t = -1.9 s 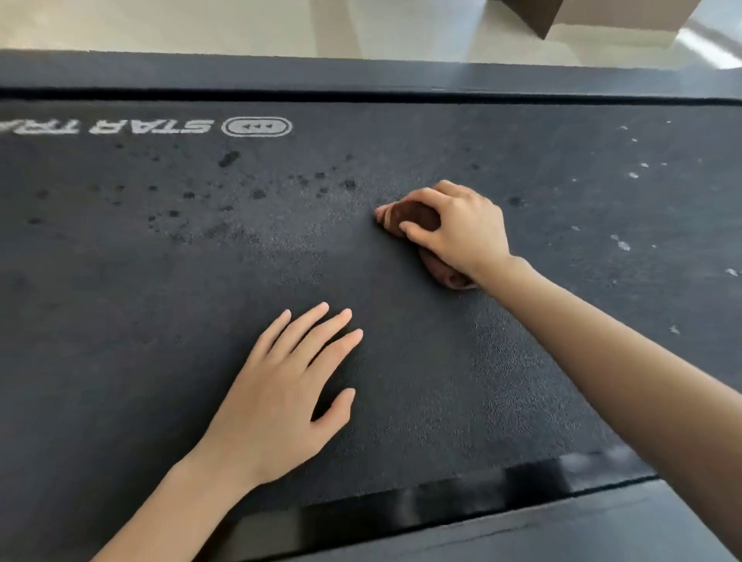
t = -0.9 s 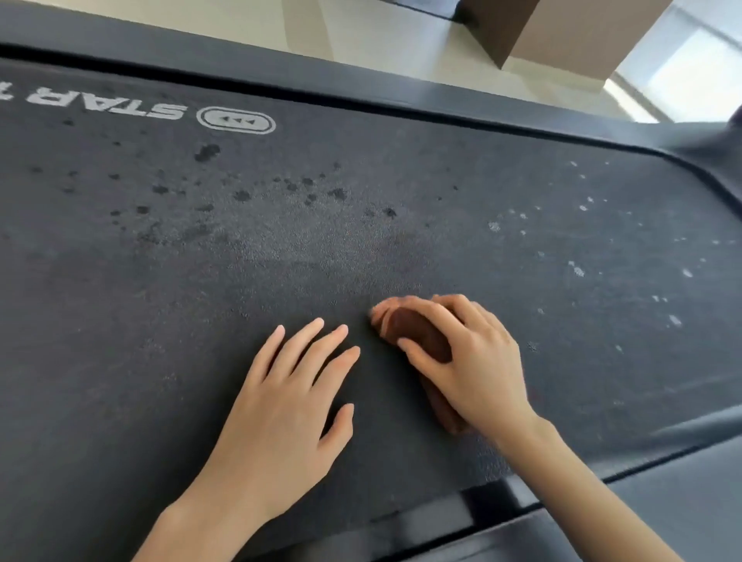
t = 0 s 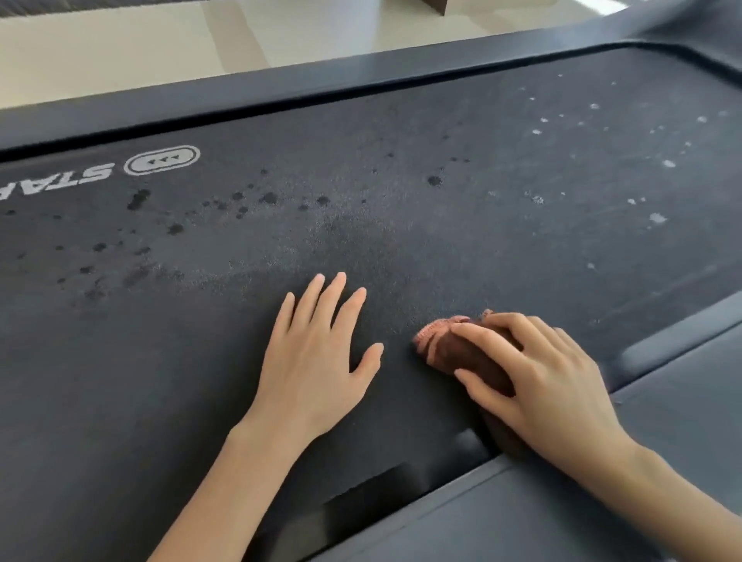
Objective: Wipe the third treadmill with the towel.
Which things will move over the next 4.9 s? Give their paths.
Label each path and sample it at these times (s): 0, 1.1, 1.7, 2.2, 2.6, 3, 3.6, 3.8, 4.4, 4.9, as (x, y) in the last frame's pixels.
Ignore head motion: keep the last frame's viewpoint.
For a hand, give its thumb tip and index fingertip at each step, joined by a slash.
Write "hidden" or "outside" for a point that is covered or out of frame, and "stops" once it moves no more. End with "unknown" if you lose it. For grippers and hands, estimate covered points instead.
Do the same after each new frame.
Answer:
brown towel: (481, 369) (476, 228) (498, 327) (516, 344) (556, 213) (595, 284) (545, 217) (595, 293) (574, 260) (579, 195)
left hand: (372, 344)/(352, 299) (418, 339)/(398, 295) (419, 338)/(400, 295) (415, 340)/(396, 296) (497, 288)/(463, 259) (501, 283)/(468, 251) (507, 261)/(479, 236) (504, 258)/(485, 232) (510, 269)/(478, 248) (552, 288)/(524, 265)
right hand: (463, 364)/(459, 328) (453, 215)/(459, 195) (476, 309)/(475, 280) (491, 331)/(496, 302) (529, 197)/(542, 180) (565, 281)/(558, 258) (521, 202)/(524, 186) (565, 283)/(558, 263) (553, 243)/(552, 226) (562, 178)/(571, 164)

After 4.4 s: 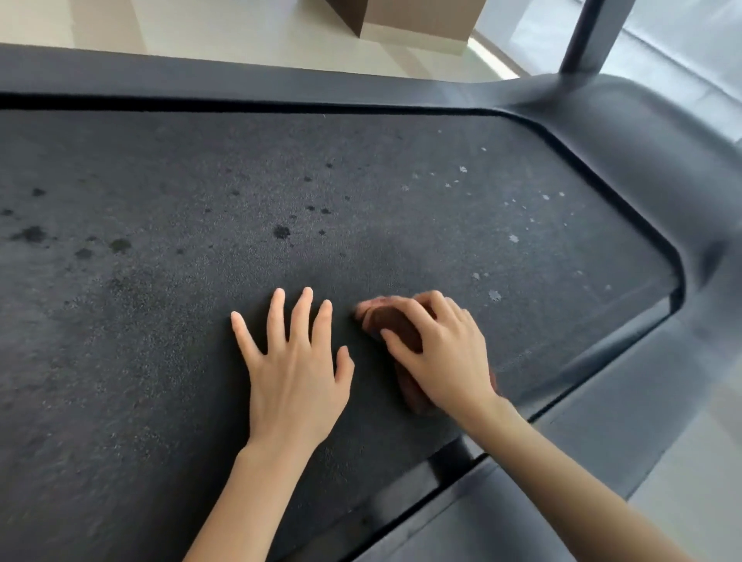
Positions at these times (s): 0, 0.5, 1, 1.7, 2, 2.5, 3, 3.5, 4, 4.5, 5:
brown towel: (408, 344) (433, 265) (461, 335) (479, 289) (504, 345) (535, 265) (482, 261) (487, 267) (587, 279) (603, 296) (600, 300)
left hand: (341, 352)/(320, 318) (381, 377)/(366, 340) (379, 375)/(364, 336) (410, 319)/(386, 287) (411, 319)/(389, 286) (424, 310)/(399, 285) (431, 302)/(395, 289) (420, 314)/(397, 287) (440, 297)/(408, 283) (542, 281)/(524, 257) (531, 287)/(518, 263)
right hand: (388, 326)/(394, 303) (417, 246)/(428, 231) (441, 310)/(448, 296) (465, 272)/(464, 256) (485, 333)/(476, 314) (524, 243)/(529, 235) (466, 246)/(467, 231) (470, 244)/(473, 235) (571, 259)/(575, 249) (590, 278)/(587, 264) (589, 282)/(586, 272)

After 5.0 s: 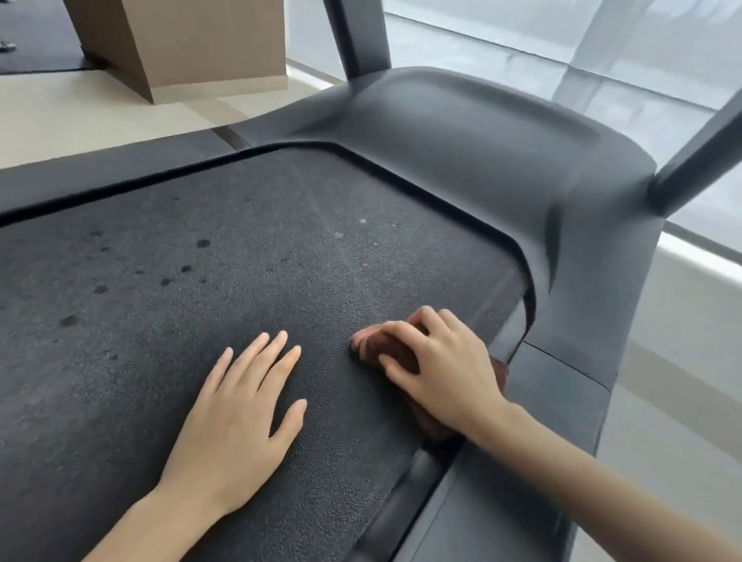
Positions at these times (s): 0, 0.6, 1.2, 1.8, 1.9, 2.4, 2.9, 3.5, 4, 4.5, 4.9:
brown towel: (412, 373) (387, 340) (386, 276) (390, 253) (381, 274) (384, 233) (370, 233) (329, 257) (293, 291) (71, 451) outside
left hand: (301, 403)/(294, 357) (303, 395)/(294, 357) (289, 413)/(296, 359) (294, 395)/(299, 353) (316, 372)/(318, 337) (327, 362)/(333, 328) (322, 361)/(330, 331) (231, 427)/(249, 384) (129, 553)/(163, 483) outside unknown
right hand: (385, 355)/(387, 334) (360, 334)/(356, 313) (355, 263)/(358, 247) (363, 239)/(373, 228) (354, 258)/(358, 243) (357, 219)/(367, 211) (348, 218)/(358, 208) (293, 249)/(304, 237) (258, 286)/(254, 268) outside outside

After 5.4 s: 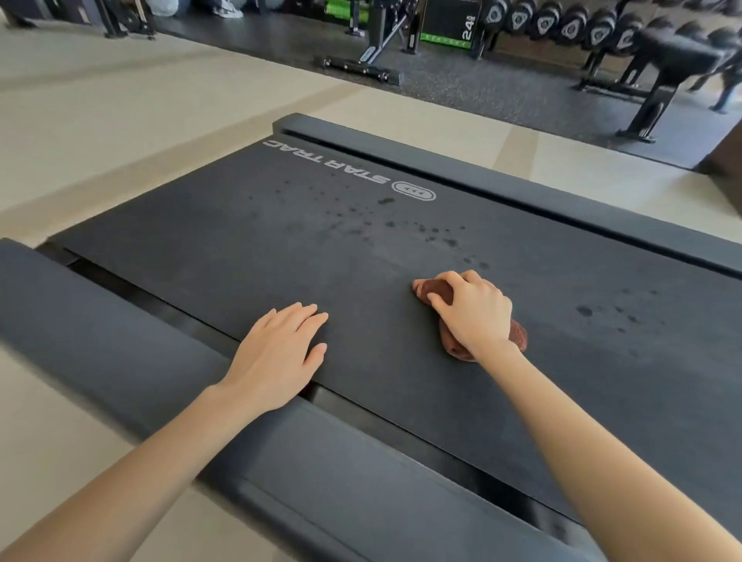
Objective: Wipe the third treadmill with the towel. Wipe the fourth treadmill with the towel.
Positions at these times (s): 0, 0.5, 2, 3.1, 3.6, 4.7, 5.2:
brown towel: (454, 315) (241, 295) hidden hidden hidden hidden outside
left hand: (321, 342)/(322, 315) (69, 354)/(85, 338) unknown
right hand: (433, 289)/(441, 277) (209, 276)/(219, 266) unknown

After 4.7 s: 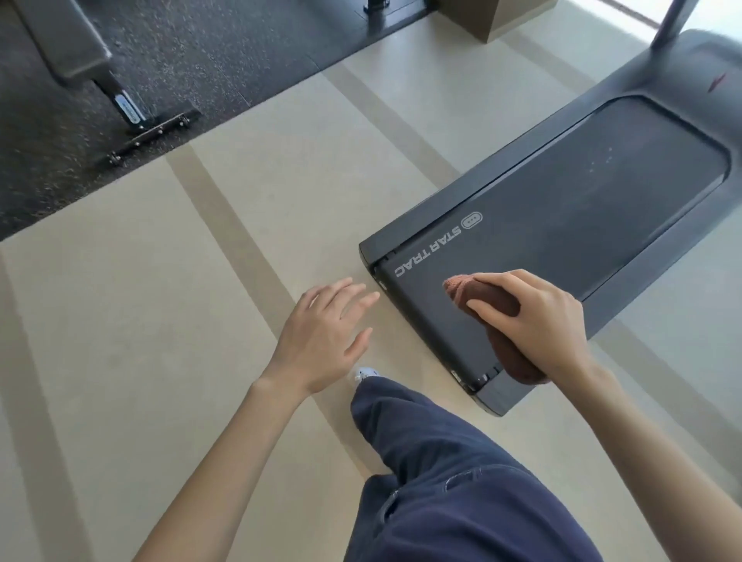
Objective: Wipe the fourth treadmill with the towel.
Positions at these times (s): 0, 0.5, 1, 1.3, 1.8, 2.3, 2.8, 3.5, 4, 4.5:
brown towel: (494, 321) (375, 218) (241, 152) (241, 116) (318, 2) outside outside outside outside outside
left hand: (364, 325)/(366, 299) (287, 204)/(301, 187) (179, 125)/(207, 115) (189, 88)/(217, 82) outside outside outside outside outside outside
right hand: (474, 300)/(473, 279) (360, 199)/(368, 186) (234, 132)/(249, 118) (236, 97)/(254, 88) outside outside outside outside outside outside

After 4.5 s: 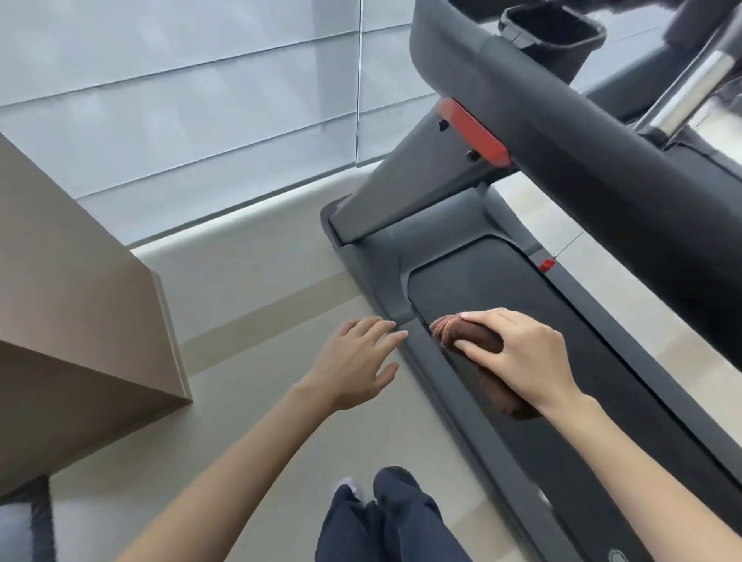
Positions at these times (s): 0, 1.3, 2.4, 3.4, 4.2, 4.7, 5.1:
brown towel: (481, 356) (445, 353) (436, 322) (454, 284) (485, 300) (455, 311) (467, 309)
left hand: (395, 360)/(398, 336) (417, 351)/(417, 343) (415, 312)/(417, 300) (416, 302)/(415, 288) (434, 306)/(435, 292) stops
right hand: (459, 341)/(458, 320) (438, 346)/(441, 338) (430, 323)/(433, 313) (450, 278)/(454, 273) (482, 294)/(487, 291) (452, 306)/(455, 301) (464, 303)/(467, 298)

